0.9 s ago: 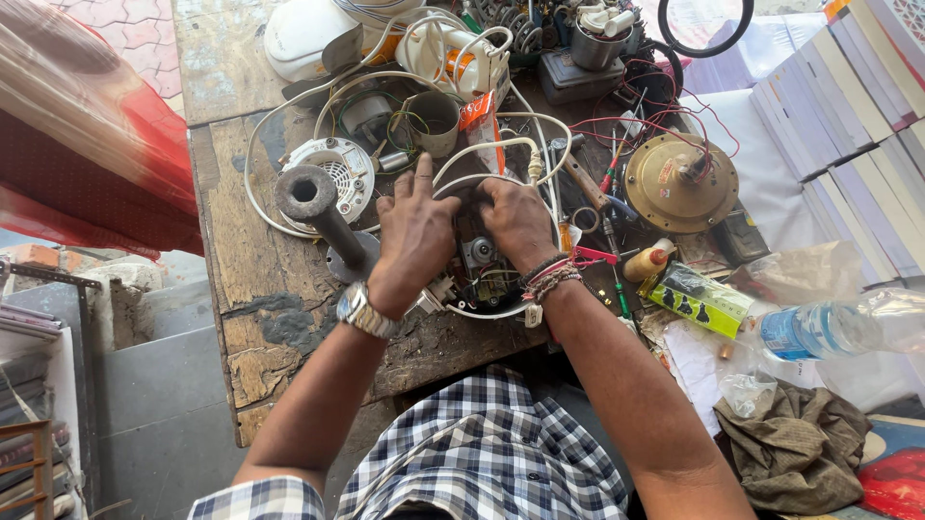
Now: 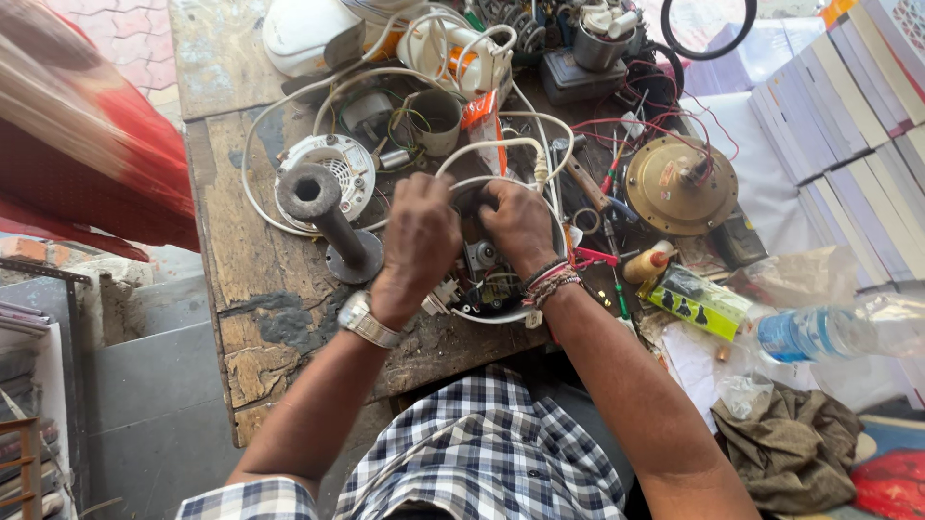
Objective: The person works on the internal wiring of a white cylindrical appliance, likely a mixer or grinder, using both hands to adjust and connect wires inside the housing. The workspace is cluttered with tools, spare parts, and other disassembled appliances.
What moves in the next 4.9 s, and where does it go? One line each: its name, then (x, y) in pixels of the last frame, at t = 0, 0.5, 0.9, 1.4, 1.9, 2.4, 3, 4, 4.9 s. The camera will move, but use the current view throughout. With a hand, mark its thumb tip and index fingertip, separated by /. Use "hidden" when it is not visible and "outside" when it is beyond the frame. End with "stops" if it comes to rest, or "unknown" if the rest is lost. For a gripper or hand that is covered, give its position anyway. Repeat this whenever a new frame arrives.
left hand: (447, 205)/(449, 182) (471, 233)/(474, 214) (471, 236)/(474, 214) (472, 235)/(475, 213) (472, 232)/(475, 213) (471, 230)/(476, 212) (471, 233)/(478, 208) (480, 234)/(485, 206) (466, 238)/(464, 211)

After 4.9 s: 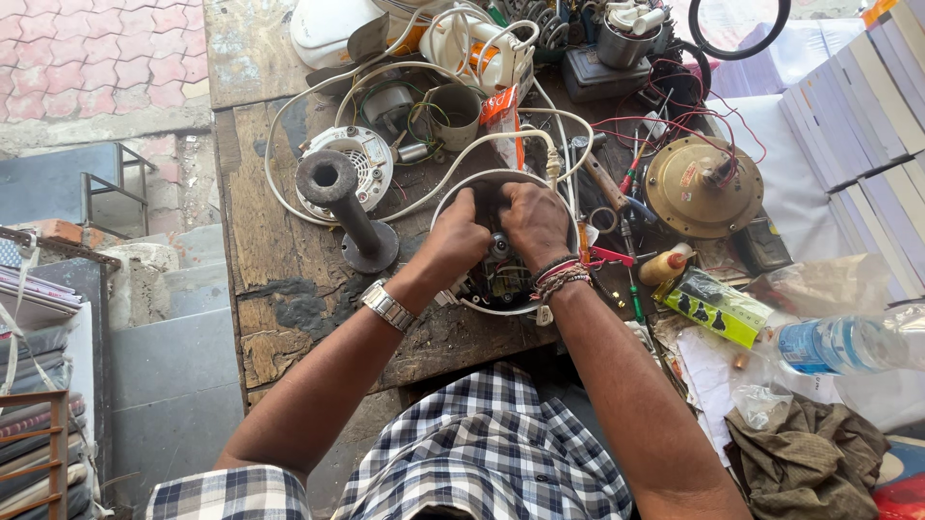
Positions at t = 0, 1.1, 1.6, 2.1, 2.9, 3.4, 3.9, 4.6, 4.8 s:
left hand: (481, 235)/(480, 208) (481, 243)/(466, 192) (482, 237)/(474, 201) (481, 241)/(467, 191) (481, 241)/(464, 190) (482, 241)/(468, 191) (482, 240)/(469, 189) (490, 243)/(466, 193) (501, 245)/(470, 196)

